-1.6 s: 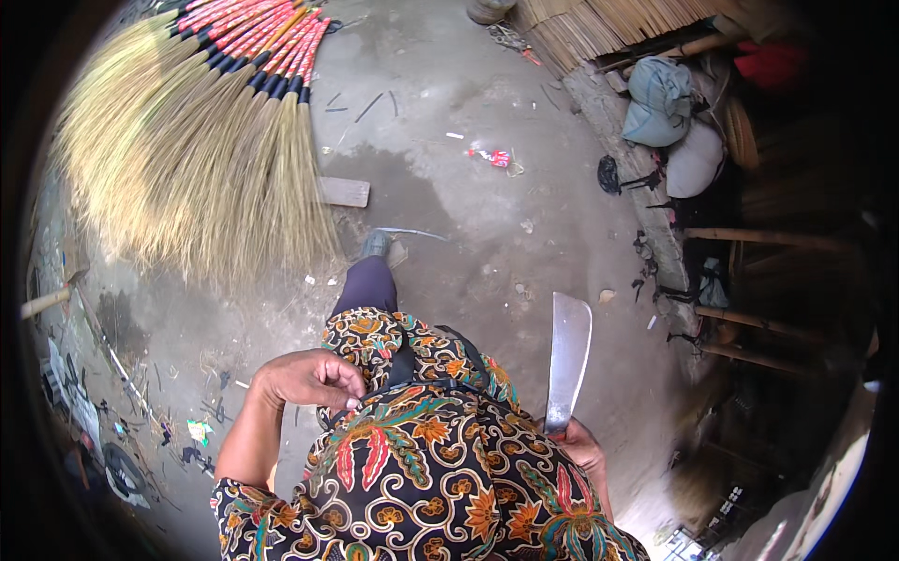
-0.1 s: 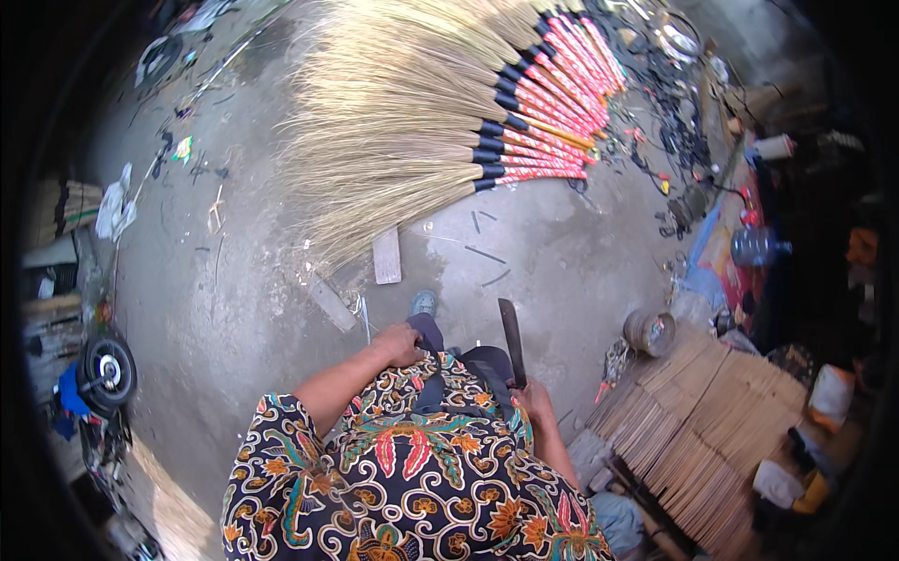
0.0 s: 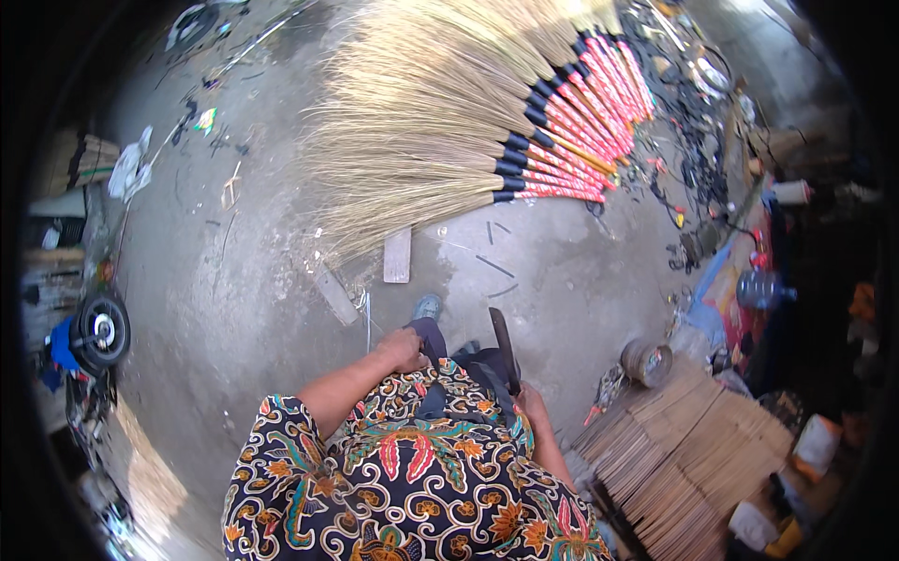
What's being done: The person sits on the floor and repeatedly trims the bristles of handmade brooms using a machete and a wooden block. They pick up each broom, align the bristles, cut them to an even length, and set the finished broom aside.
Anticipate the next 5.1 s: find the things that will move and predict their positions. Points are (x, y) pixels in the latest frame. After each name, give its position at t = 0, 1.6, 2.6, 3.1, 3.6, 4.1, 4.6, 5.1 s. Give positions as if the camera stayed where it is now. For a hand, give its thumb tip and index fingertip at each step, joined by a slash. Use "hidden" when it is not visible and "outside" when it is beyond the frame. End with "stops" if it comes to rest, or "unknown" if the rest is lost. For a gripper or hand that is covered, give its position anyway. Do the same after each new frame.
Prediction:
machete with orange handle: (506, 353) (493, 244) stops
thick wooden chopping block: (398, 252) (398, 252) (412, 261) (417, 262) (417, 272) stops
grass broom with red patterned handle: hidden hidden (473, 179) (465, 186) (433, 184) (428, 256) (418, 293) (415, 341)
left hand: (427, 361)/(418, 351) (431, 299)/(410, 300) (420, 283)/(389, 274) (425, 268)/(402, 268) (444, 232)/(426, 220) (443, 230)/(403, 212) (418, 244)/(409, 245) (434, 280)/(425, 282)
right hand: (508, 398)/(508, 388) (520, 246)/(515, 239) (509, 191)/(506, 171) (496, 198)/(493, 177) (436, 193)/(426, 180) (430, 244)/(415, 230) (419, 243)/(405, 234) (430, 266)/(424, 271)

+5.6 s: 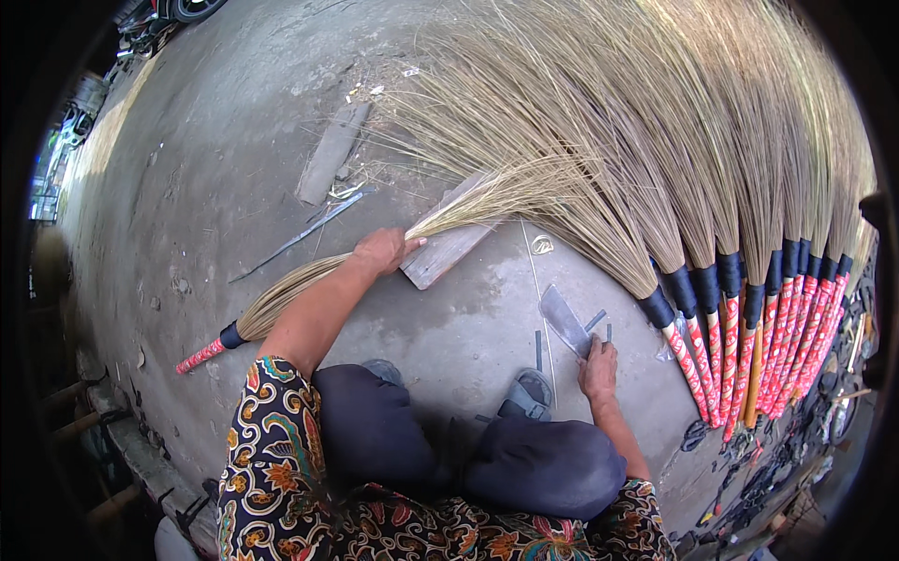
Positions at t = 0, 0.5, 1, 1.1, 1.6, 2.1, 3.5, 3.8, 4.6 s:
machete with orange handle: (575, 332) (536, 287) (468, 255) (463, 248) (475, 229) (467, 230) (460, 244) (460, 245) (469, 235)
grass broom with red patterned handle: (295, 288) (272, 312) stops
left hand: (425, 242)/(398, 245) (419, 250)/(391, 261) (415, 251)/(388, 263) (415, 253)/(388, 265) (414, 256)/(390, 267) (414, 258)/(391, 267) (413, 262)/(394, 265) (412, 258)/(392, 262) (410, 254)/(391, 259)
right hand: (581, 362)/(594, 340) (542, 317)/(540, 316) (482, 292)/(488, 286) (478, 291)/(484, 286) (472, 281)/(480, 276) (474, 279)/(482, 279) (470, 285)/(480, 291) stops

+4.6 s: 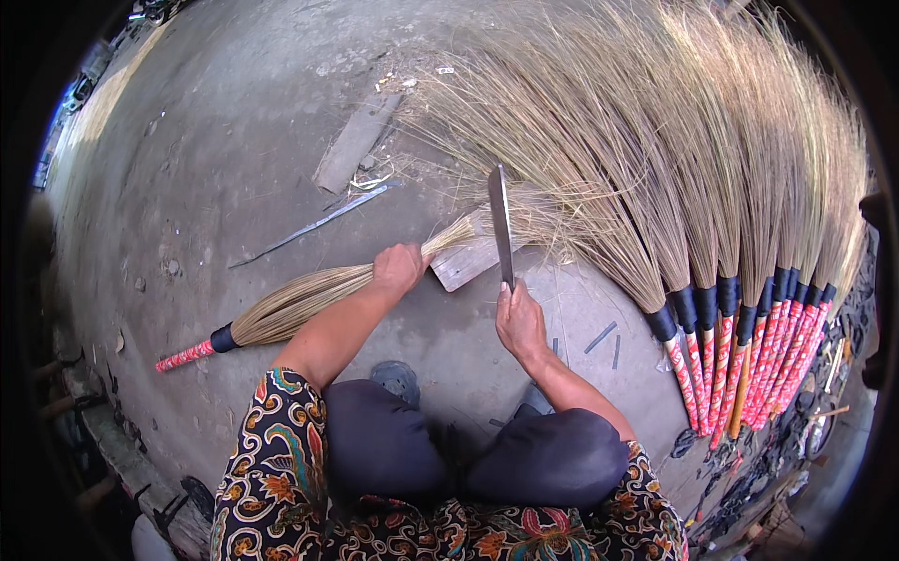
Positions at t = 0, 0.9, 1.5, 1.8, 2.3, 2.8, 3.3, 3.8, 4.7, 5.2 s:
machete with orange handle: (503, 241) (498, 247) (524, 278) stops
grass broom with red patterned handle: (292, 304) (292, 306) (308, 287) (375, 277) (401, 218) (235, 52) (201, 112) stops
grass broom with red patterned handle: (634, 276) (634, 276) (634, 276) (634, 276) (634, 276) (634, 276) (634, 276) (629, 274) (821, 299) hidden
left hand: (434, 254)/(412, 257) (436, 259)/(413, 259) (561, 268)/(522, 206) (384, 256)/(300, 60) (287, 305)/(260, 294) (208, 190)/(188, 201) (303, 258)/(289, 257) (335, 260)/(321, 255) (468, 254)/(447, 238) (563, 226)/(544, 208)
right hand: (498, 293)/(504, 299) (505, 286)/(512, 293) (448, 285)/(440, 257) (564, 206)/(534, 190) (683, 167)/(633, 141) (692, 253)/(669, 235) (649, 329)/(680, 308) (641, 326)/(666, 307) unknown

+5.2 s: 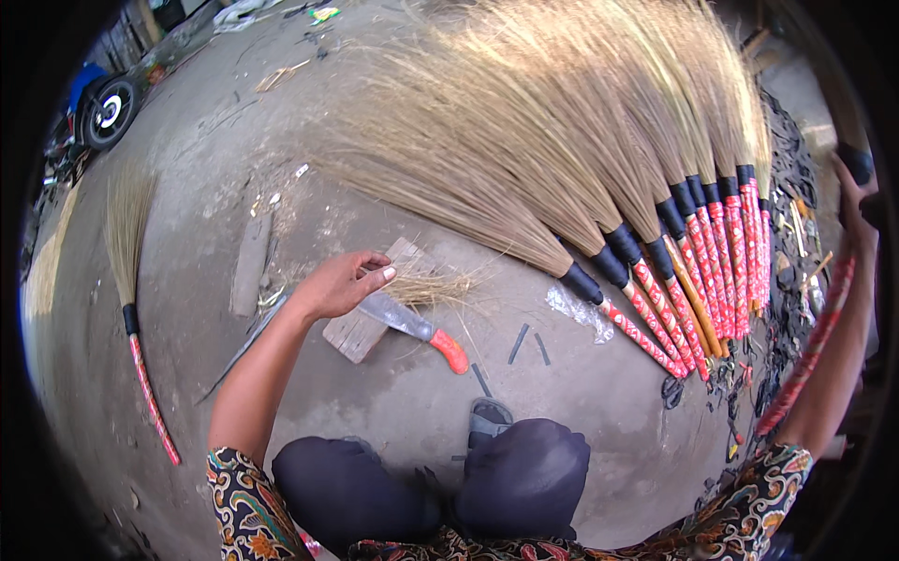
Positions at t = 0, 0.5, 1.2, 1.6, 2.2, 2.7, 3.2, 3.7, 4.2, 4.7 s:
machete with orange handle: (412, 325) (412, 325) (412, 325) (412, 325) (407, 321) (457, 332) (396, 324) (395, 321) (398, 307) (404, 310)
grass broom with red patterned handle: hidden (659, 42) (393, 265) (330, 361) (246, 407) (240, 418) (240, 421) (241, 425) stops
left hand: (394, 273)/(385, 264) (499, 271)/(490, 231) (507, 202)/(478, 159) (403, 310)/(397, 301) (350, 341)/(333, 346) (345, 336)/(329, 355) (349, 339)/(333, 353) (348, 338)/(332, 354) (350, 342)/(333, 357) (349, 345)/(335, 354)
right hand: (823, 140)/(836, 144) (689, 79)/(637, 59) (367, 306)/(378, 266) (498, 180)/(482, 184) (432, 357)/(444, 338) (463, 374)/(470, 373) (415, 355)/(422, 350) (411, 353)/(422, 352) stops

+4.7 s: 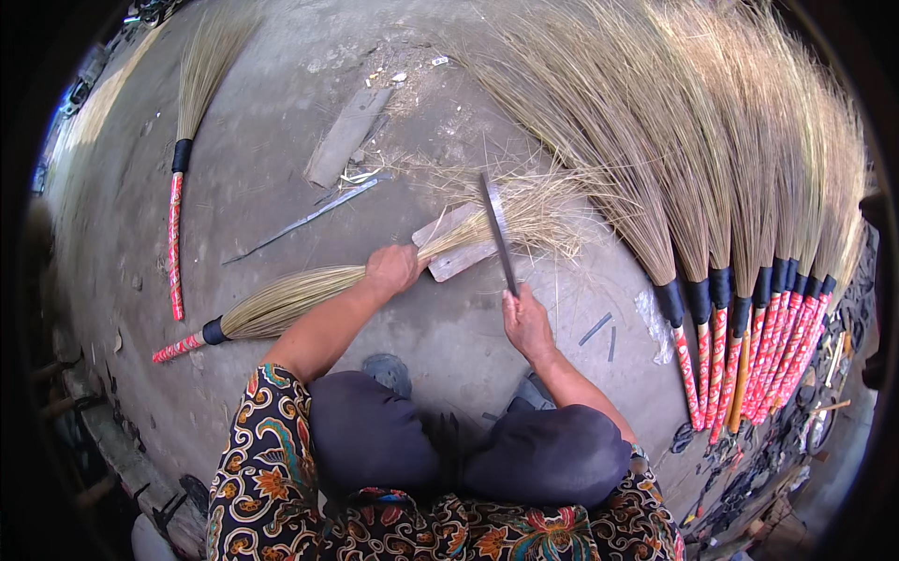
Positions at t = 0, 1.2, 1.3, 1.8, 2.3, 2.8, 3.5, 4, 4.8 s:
machete with orange handle: (501, 245) (494, 248) (499, 241) (486, 263) (532, 243) (532, 219) (542, 257) stops
grass broom with red patterned handle: (275, 306) (278, 304) (278, 303) (278, 302) (273, 301) (345, 312) (373, 231) (193, 100) (225, 123)
left hand: (431, 258)/(408, 261) (424, 254)/(405, 250) (423, 253)/(405, 250) (422, 250)/(404, 248) (427, 266)/(406, 260) (481, 265)/(463, 174) (274, 307)/(252, 282) (185, 160)/(157, 167) (284, 274)/(272, 272)
right hand: (505, 289)/(515, 293) (499, 294)/(508, 299) (500, 293)/(509, 298) (492, 306)/(500, 312) (527, 280)/(542, 282) (540, 242)/(523, 236) (742, 219)/(725, 207) (686, 267)/(681, 264) (683, 300)/(707, 292)

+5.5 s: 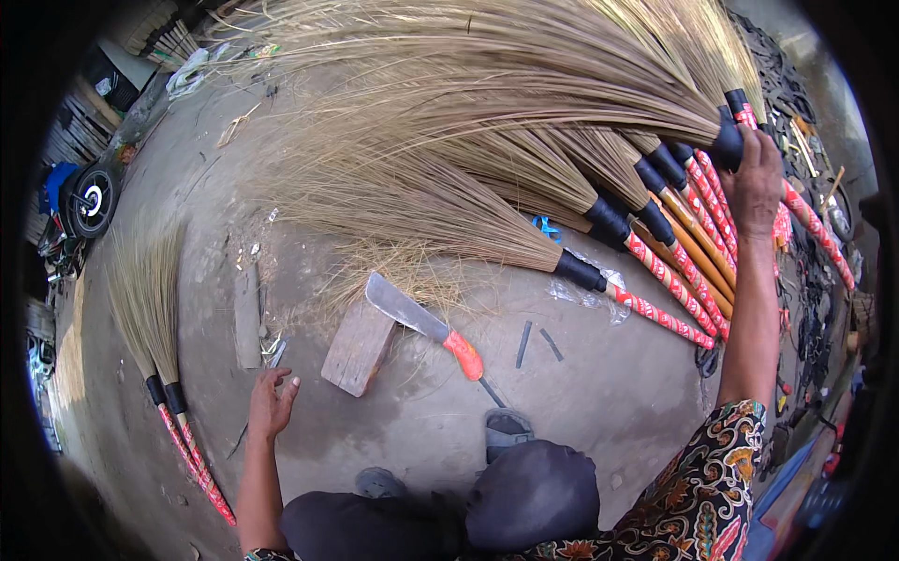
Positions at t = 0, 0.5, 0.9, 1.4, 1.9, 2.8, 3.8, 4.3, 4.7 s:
machete with orange handle: (426, 324) (426, 324) (426, 324) (426, 324) (426, 324) (455, 348) (377, 355) (373, 345) (367, 335)
grass broom with red patterned handle: (653, 105) outside (444, 193) (351, 295) (300, 422) (270, 468) stops
left hand: (294, 383)/(285, 374) (398, 276)/(389, 216) (369, 350)/(340, 299) (411, 212)/(389, 186) (356, 375)/(348, 367) (345, 373)/(342, 387) (348, 371)/(343, 384) (349, 376)/(341, 391) (352, 379)/(342, 389)
right hand: (720, 157)/(743, 126) (547, 50)/(546, 63) (511, 143)/(476, 132) (318, 353)/(328, 302) (420, 216)/(403, 218) (469, 392)/(474, 386) (405, 378)/(414, 372) stops

